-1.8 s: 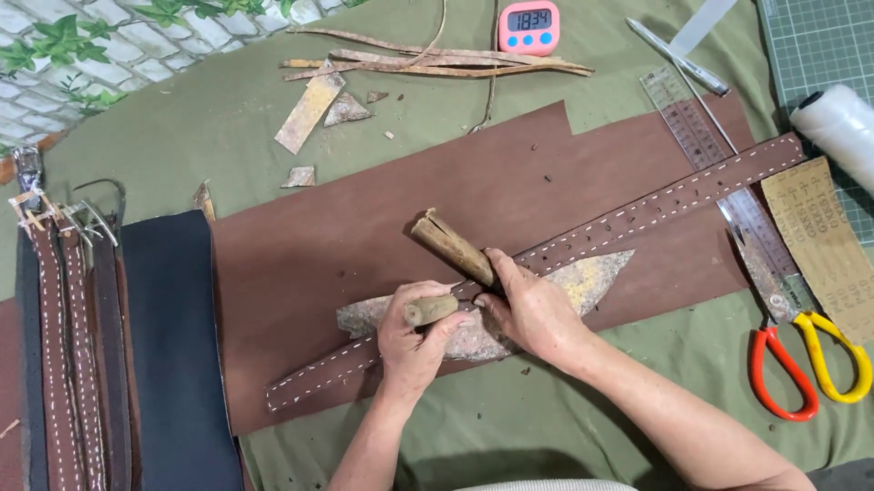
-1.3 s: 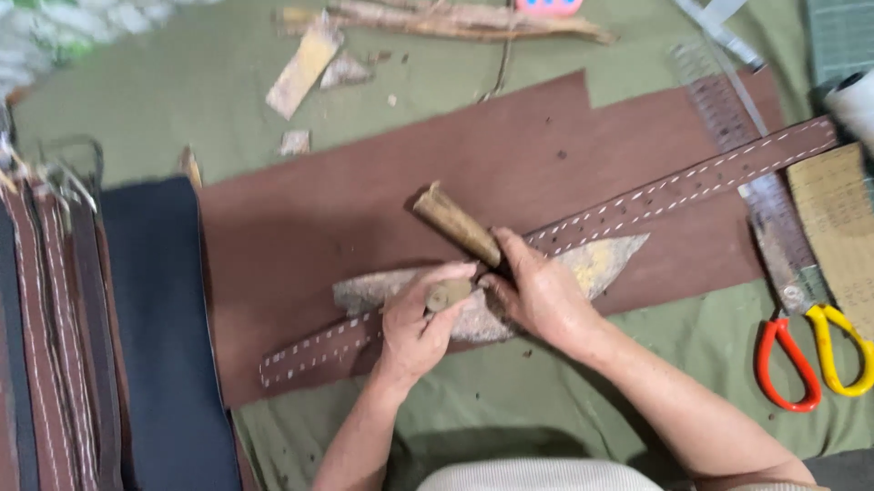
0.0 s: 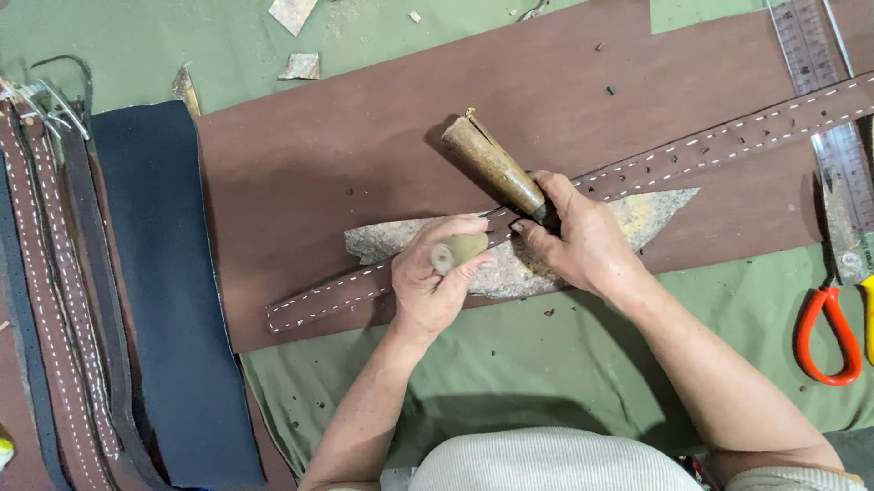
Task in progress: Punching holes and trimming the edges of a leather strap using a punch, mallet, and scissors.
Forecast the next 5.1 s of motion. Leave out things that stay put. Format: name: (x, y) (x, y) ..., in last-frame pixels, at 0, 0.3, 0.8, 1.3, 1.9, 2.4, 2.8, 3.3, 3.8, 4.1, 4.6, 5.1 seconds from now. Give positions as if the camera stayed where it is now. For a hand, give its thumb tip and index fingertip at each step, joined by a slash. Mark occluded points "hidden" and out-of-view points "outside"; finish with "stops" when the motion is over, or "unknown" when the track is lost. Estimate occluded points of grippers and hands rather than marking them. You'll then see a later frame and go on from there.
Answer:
wooden-handled chisel (mallet): (519, 190) (517, 188) (506, 295) (498, 286) (509, 183) (515, 180) (521, 176) (517, 184) (519, 311) (520, 319) (517, 188) (514, 185)
small wooden-handled awl punch: (463, 250) (479, 255) hidden hidden (474, 252) (396, 222) (431, 225) (468, 238) (476, 234) (480, 232) (472, 251) (437, 231)
brown stitched leather strap: (584, 188) (591, 187) (591, 221) (591, 221) (591, 189) (584, 188) (586, 186) (597, 188) (584, 222) (584, 222) (591, 189) (585, 188)
left hand: (495, 251)/(476, 227) (508, 255)/(491, 230) (487, 261)/(470, 256) (491, 266)/(495, 237) (499, 258)/(481, 227) (429, 230)/(405, 201) (462, 235)/(444, 209) (500, 244)/(474, 221) (496, 251)/(475, 237) (487, 252)/(473, 238) (500, 255)/(497, 227) (471, 240)/(456, 221)
right hand: (521, 224)/(527, 177) (517, 221)/(525, 169) (557, 364)/(556, 263) (532, 332)/(529, 261) (515, 229)/(527, 164) (514, 227)/(534, 172) (524, 218)/(536, 171) (524, 219)/(533, 165) (585, 390)/(593, 260) (579, 378)/(573, 269) (516, 229)/(525, 170) (521, 228)/(531, 178)

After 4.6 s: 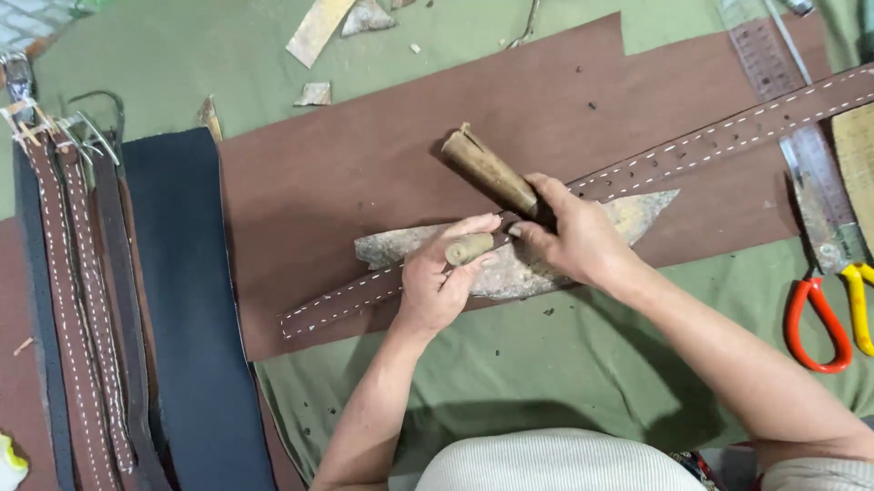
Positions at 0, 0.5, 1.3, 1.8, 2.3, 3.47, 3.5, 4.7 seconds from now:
wooden-handled chisel (mallet): (513, 194) (511, 194) (510, 193) (509, 197) (495, 227) (512, 187) stops
small wooden-handled awl punch: (474, 247) (442, 231) (442, 243) (460, 244) (475, 255) (455, 244) (453, 244) (441, 239)
left hand: (500, 250)/(496, 224) (473, 238)/(459, 221) (475, 249)/(460, 226) (492, 240)/(466, 222) (501, 250)/(477, 219) (486, 242)/(456, 230) (486, 240)/(453, 233) (471, 244)/(447, 220)
right hand: (515, 231)/(521, 177) (520, 231)/(527, 185) (519, 232)/(527, 185) (521, 232)/(526, 186) (554, 281)/(532, 202) (516, 228)/(530, 179) stops

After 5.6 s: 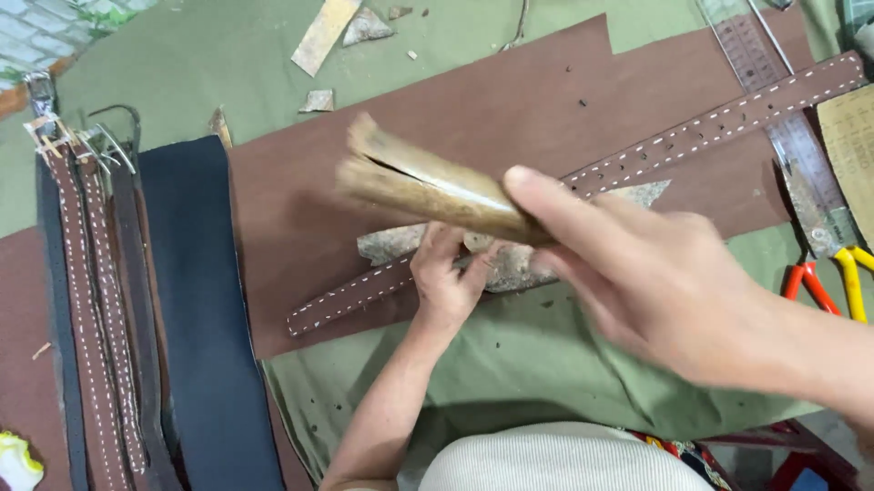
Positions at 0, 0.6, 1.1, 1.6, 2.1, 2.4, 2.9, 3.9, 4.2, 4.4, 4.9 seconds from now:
wooden-handled chisel (mallet): (498, 211) (532, 148) (572, 146) (577, 155) stops
small wooden-handled awl punch: (477, 243) (478, 231) (496, 241) (541, 305) (544, 304) (541, 299) (550, 315) (530, 306) stops
brown stitched leather strap: (584, 181) (584, 181) (584, 181) (517, 267) (523, 277) (525, 274) (513, 266) (495, 262) stops
left hand: (494, 241)/(483, 228) (507, 241)/(481, 222) (504, 250)/(487, 227) (491, 250)/(492, 226) (496, 244)/(491, 240) (490, 244)/(493, 241) (483, 237)/(487, 247) (477, 236)/(487, 248) (477, 243)/(486, 253) (478, 239)/(489, 253) (475, 234)/(484, 256)
right hand: (555, 259)/(534, 182) (548, 192)/(546, 124) (552, 204)/(544, 168) (529, 298)/(520, 289) (538, 299)/(527, 293) (530, 313)/(533, 279) (550, 300)/(528, 290) (532, 310)/(525, 288) stops

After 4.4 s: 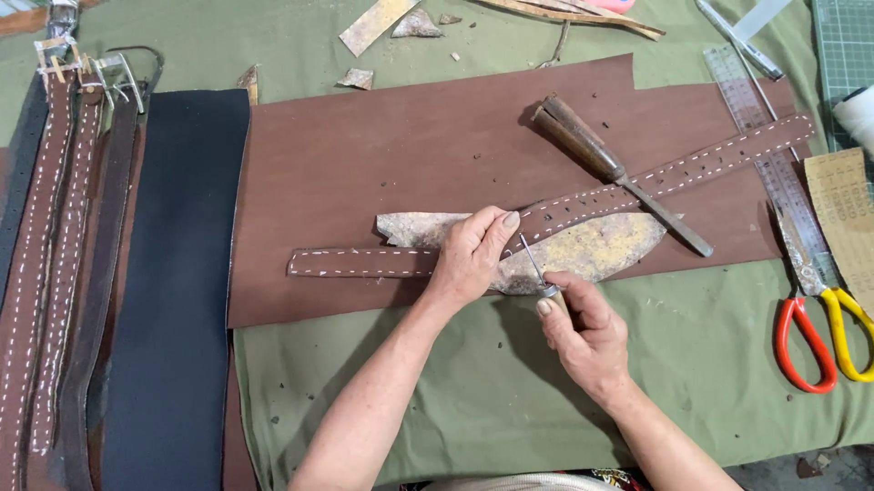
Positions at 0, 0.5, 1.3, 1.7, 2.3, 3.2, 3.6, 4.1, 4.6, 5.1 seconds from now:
small wooden-handled awl punch: (553, 297) (549, 299) (551, 294) (565, 287) (559, 287) (570, 305) (570, 312) (566, 297) (576, 328) (579, 328)
brown stitched leather strap: (552, 214) (550, 215) (549, 210) (552, 212) (557, 226) (551, 221) (551, 223) (545, 218) (561, 239) (563, 247)
worn mottled backing pad: (552, 251) (554, 256) (559, 270) stops
left hand: (511, 218)/(516, 237) (506, 214)/(510, 240) (511, 219)/(520, 239) (524, 232)/(528, 235) (537, 249)/(538, 251) (526, 236)/(534, 235) (527, 237)/(533, 241) (521, 233)/(529, 234) (521, 242)/(530, 232) (527, 249)/(536, 239)
right hand: (541, 307)/(547, 277) (541, 307)/(549, 282) (541, 298)/(545, 272) (552, 296)/(565, 272) (560, 263)/(552, 283) (580, 298)/(558, 290) (579, 294)/(551, 298) (572, 297)/(558, 279) (575, 334)/(552, 324) (576, 334)/(563, 329)

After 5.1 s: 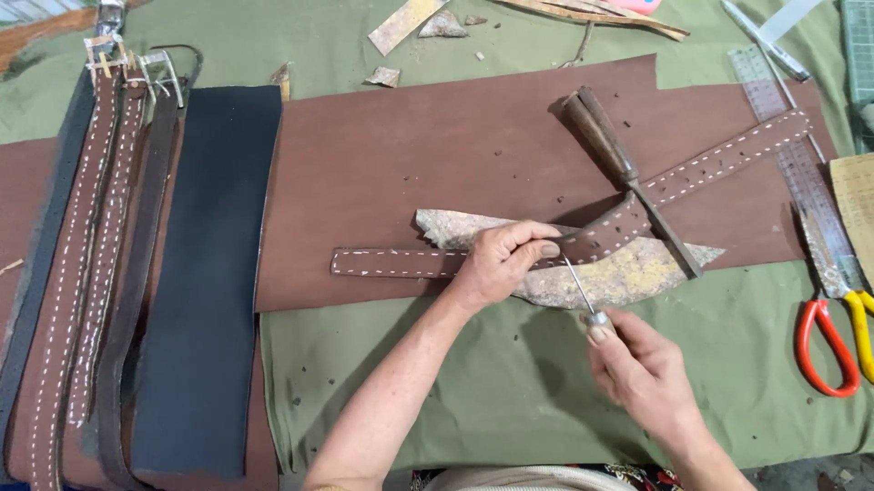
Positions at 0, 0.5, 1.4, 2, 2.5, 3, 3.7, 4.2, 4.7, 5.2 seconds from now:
small wooden-handled awl punch: (599, 325) (599, 308) (602, 309) (594, 326) (670, 299) (655, 307) stops
brown stitched leather strap: (584, 244) (584, 231) (585, 229) (565, 213) (579, 222) (554, 216) (555, 219) stops
red and yellow handled scissors: (834, 285) (834, 285) (834, 285) (834, 285) (834, 285) (848, 290) outside (598, 335) (583, 331) (586, 330)
left hand: (549, 245)/(558, 235) (554, 233)/(556, 236) (557, 229)/(558, 240) (537, 220)/(543, 228) (545, 235)/(546, 233) (519, 226)/(513, 236) (518, 243)/(525, 233) stops
right hand: (596, 330)/(582, 325) (597, 314)/(589, 299) (579, 317)/(601, 299) (604, 306)/(576, 332) (646, 309)/(671, 282) outside (812, 340)/(844, 331) (635, 367)/(566, 338) (609, 329)/(561, 344) (623, 328)/(565, 341)

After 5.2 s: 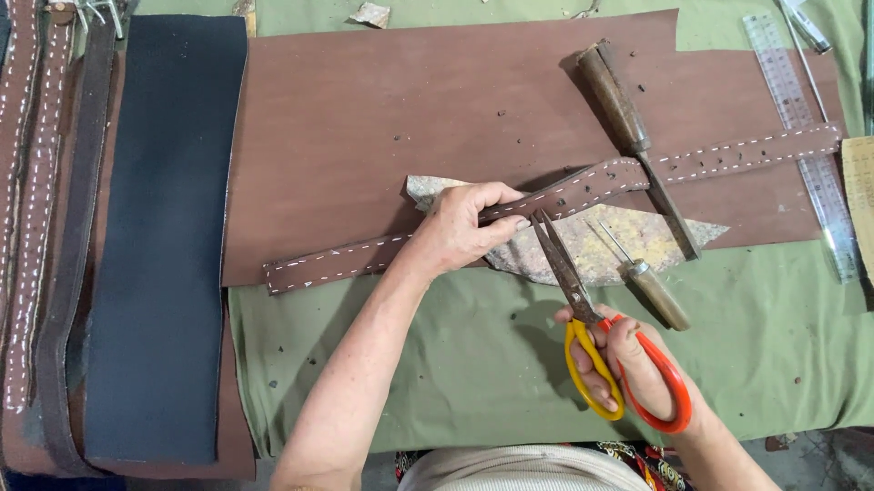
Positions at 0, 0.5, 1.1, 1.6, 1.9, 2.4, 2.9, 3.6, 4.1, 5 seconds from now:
red and yellow handled scissors: (584, 314) (579, 311) (573, 318) (581, 312) (602, 320) (570, 314) (574, 309) (587, 306) (577, 304) (586, 308)
left hand: (516, 221)/(528, 210) (514, 222)/(525, 213) (517, 223)/(521, 215) (519, 219)/(526, 210) (517, 214)/(523, 208) (521, 213)/(529, 202) (520, 216)/(524, 209) (515, 204)/(504, 228) (510, 200)/(496, 221) (516, 199)/(512, 222)
right hand: (625, 313)/(557, 323) (624, 304)/(551, 324) (608, 303)/(538, 340) (616, 302)/(562, 344) (691, 332)/(564, 354) (626, 312)/(537, 337) (603, 316)/(544, 327) (582, 319)/(600, 339) (592, 318)/(556, 319) (573, 335)/(573, 299)

